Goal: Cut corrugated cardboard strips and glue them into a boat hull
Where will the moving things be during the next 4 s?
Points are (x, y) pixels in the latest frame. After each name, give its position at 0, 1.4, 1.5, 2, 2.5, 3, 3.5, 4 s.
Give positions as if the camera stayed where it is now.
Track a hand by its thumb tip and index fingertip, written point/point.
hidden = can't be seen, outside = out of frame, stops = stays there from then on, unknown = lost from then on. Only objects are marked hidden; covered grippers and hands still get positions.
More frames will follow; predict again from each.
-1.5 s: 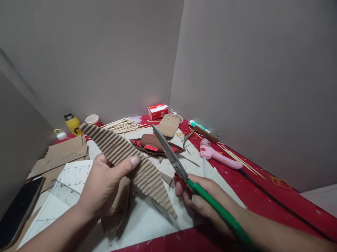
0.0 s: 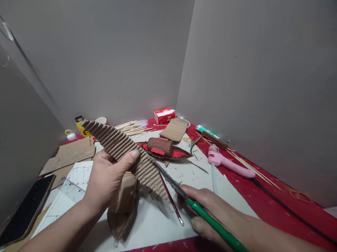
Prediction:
leaf-shaped corrugated cardboard strip: (130, 154) (139, 162) (131, 157) (116, 196) (142, 181) (129, 203) (181, 184) (195, 188)
scissors with green and orange handles: (189, 201) (195, 188) (196, 180) (210, 187) (211, 192) stops
unpainted cardboard boat hull: (123, 206) (123, 206) (123, 206) (123, 206) (114, 202) (118, 220) (89, 155) (91, 160)
left hand: (139, 151)/(135, 152) (142, 150)/(141, 152) (136, 147)/(138, 150) (122, 178)/(124, 186) (120, 170)/(121, 171) (123, 189)/(129, 184) (79, 155)/(65, 151) (85, 174)/(71, 170)
right hand: (184, 217)/(182, 212) (181, 197)/(194, 202) (186, 194)/(199, 197) (197, 183)/(196, 178) (138, 156)/(143, 154) (126, 179)/(130, 171) (175, 152)/(177, 149) (194, 154)/(190, 144)

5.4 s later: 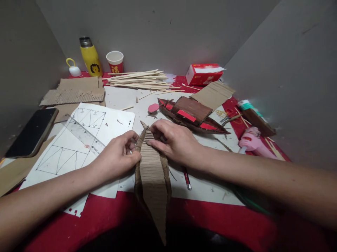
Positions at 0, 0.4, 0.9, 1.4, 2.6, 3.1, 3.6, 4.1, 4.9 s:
leaf-shaped corrugated cardboard strip: (153, 178) (153, 177) (152, 163) (152, 164) (151, 161) (151, 161) (152, 160) (150, 163) (151, 163)
unpainted cardboard boat hull: (140, 182) (140, 182) (166, 171) (166, 176) (164, 171) (164, 172) (163, 171) (159, 171) (159, 172)
left hand: (138, 154)/(142, 148) (141, 150)/(142, 145) (148, 229)/(162, 193) (149, 210)/(155, 195) (141, 198)/(151, 190) (137, 193)/(158, 175) (143, 194)/(160, 176) (145, 197)/(155, 183) (135, 199)/(159, 182)
right hand: (150, 141)/(153, 137) (148, 140)/(155, 140) (149, 139)/(156, 137) (151, 139)/(156, 137) (149, 139)/(157, 136) (150, 137)/(157, 138) (149, 133)/(152, 132) (155, 134)/(155, 139) (152, 132)/(150, 138)

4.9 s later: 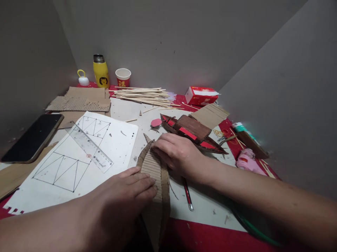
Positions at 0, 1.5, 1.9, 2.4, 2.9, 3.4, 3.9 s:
leaf-shaped corrugated cardboard strip: (154, 178) (167, 197) (167, 165) (163, 163) (164, 166) (161, 162) (155, 151)
unpainted cardboard boat hull: (165, 189) (171, 194) (171, 162) (165, 161) (162, 170) (158, 168) (152, 158)
left hand: (137, 218)/(163, 199) (163, 172)/(163, 166) (170, 149)/(161, 143) (160, 145)/(156, 140) (165, 149)/(163, 148) (160, 148)/(157, 147) (154, 142)/(149, 137)
right hand: (156, 146)/(154, 151) (187, 191)/(172, 165) (248, 221)/(224, 214) outside (168, 167)/(160, 165) (161, 163)/(160, 162) (191, 196)/(182, 178)

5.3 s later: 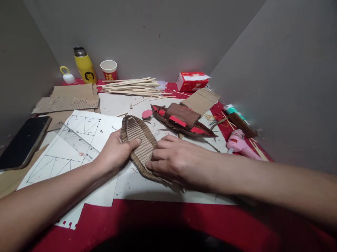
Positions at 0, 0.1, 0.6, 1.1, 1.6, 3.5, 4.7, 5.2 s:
leaf-shaped corrugated cardboard strip: (143, 148) (143, 148) (142, 147) (142, 146) (152, 166) (161, 195) hidden hidden
unpainted cardboard boat hull: (141, 155) (141, 155) (139, 154) (138, 155) (143, 174) hidden (155, 176) (155, 176)
left hand: (145, 140)/(140, 138) (145, 141)/(141, 139) (145, 141)/(141, 139) (137, 127)/(136, 129) (145, 135)/(145, 138) (149, 133)/(144, 138) unknown
right hand: (156, 172)/(154, 175) (155, 171)/(155, 174) (153, 168)/(158, 173) (155, 168)/(158, 173) (142, 130)/(142, 126) unknown

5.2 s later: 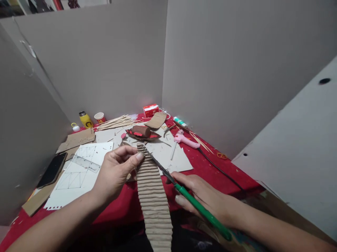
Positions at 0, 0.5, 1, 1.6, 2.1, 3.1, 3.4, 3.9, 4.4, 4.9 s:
leaf-shaped corrugated cardboard strip: (153, 198) (187, 194) (184, 199) (173, 181) (150, 162) (116, 125) (96, 111) (97, 109) stops
scissors with green and orange handles: (178, 187) (197, 189) (194, 190) (195, 167) (187, 153) (168, 129) (155, 140) (152, 151) stops
left hand: (144, 154)/(140, 157) (178, 148)/(171, 150) (182, 156)/(176, 159) (162, 144)/(156, 144) (153, 151)/(152, 150) (142, 130)/(139, 134) (123, 119)/(119, 121) (123, 120)/(119, 125) stops
right hand: (171, 198)/(169, 191) (193, 194)/(199, 197) (187, 195)/(189, 195) (175, 181)/(181, 173) (168, 160)/(171, 159) (151, 130)/(158, 130) (147, 142)/(147, 143) (142, 157)/(141, 153) (144, 156)/(144, 154) (142, 155)/(146, 156)

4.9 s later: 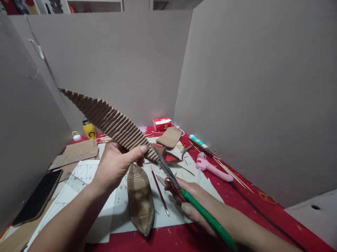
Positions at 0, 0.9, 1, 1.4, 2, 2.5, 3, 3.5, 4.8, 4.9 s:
leaf-shaped corrugated cardboard strip: (112, 122) (112, 123) (112, 123) (117, 129) (119, 130) (124, 139) (141, 149) (175, 197) (160, 188) (160, 189)
scissors with green and orange handles: (182, 193) (182, 193) (182, 193) (182, 192) (183, 194) (183, 193) (200, 177) (199, 169) (184, 191) (183, 191)
left hand: (148, 147)/(141, 156) (149, 147)/(142, 153) (149, 147)/(142, 153) (153, 153)/(147, 159) (152, 149)/(148, 152) (149, 146)/(147, 149) (156, 155)/(154, 154) (188, 211)/(193, 202) (153, 149)/(159, 147) (153, 149)/(160, 147)
right hand: (175, 205)/(174, 199) (173, 200)/(179, 202) (173, 201)/(180, 203) (172, 201)/(177, 198) (173, 201)/(179, 203) (173, 201)/(177, 200) (187, 180)/(185, 184) (179, 182)/(183, 179) (186, 210)/(171, 198) (184, 213)/(172, 200)

